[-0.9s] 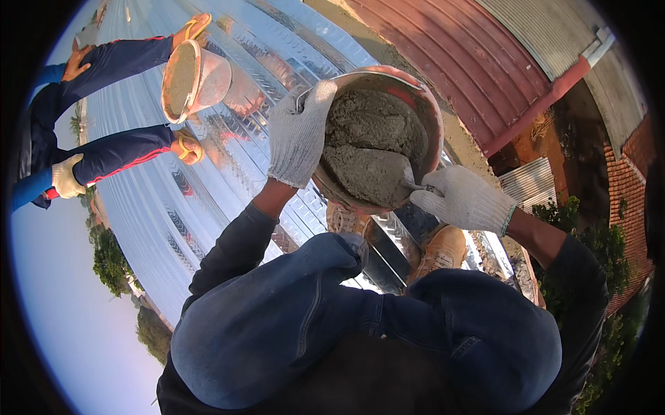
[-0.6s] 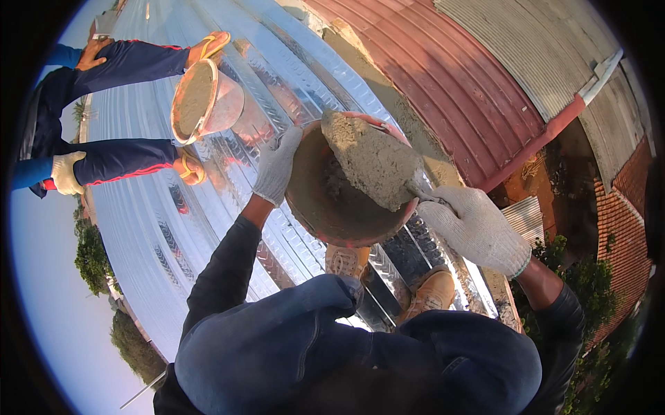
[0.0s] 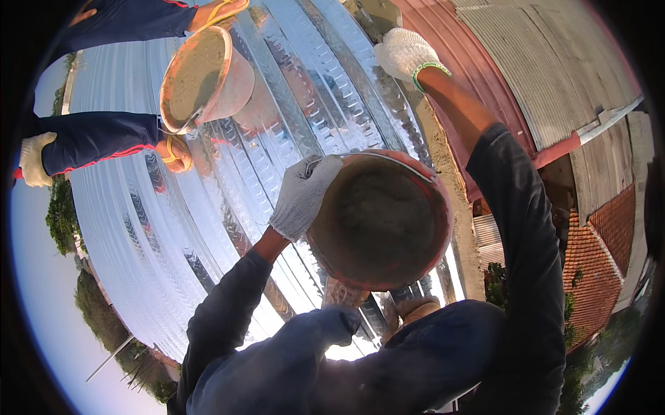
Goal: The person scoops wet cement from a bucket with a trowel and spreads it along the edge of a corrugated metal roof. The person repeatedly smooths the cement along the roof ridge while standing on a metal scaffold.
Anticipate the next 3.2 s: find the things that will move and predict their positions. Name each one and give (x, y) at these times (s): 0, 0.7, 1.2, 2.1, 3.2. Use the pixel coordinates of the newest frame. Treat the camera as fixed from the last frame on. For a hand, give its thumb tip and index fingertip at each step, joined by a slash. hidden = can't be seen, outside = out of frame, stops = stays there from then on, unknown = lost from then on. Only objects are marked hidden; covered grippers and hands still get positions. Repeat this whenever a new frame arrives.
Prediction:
red bucket of dark wet cement: (379, 220) (376, 221) (363, 211) (416, 254) (343, 185)
metal cement trowel: (378, 26) (406, 77) (450, 185) (412, 252) (504, 216)
left hand: (333, 162)/(338, 169) (323, 159)/(329, 162) (307, 147)/(317, 153) (407, 209)/(387, 205) (296, 123)/(304, 125)
right hand: (381, 43)/(391, 50) (421, 86)/(440, 110) (458, 195)/(465, 209) (438, 278)/(446, 271) (480, 265)/(489, 262)

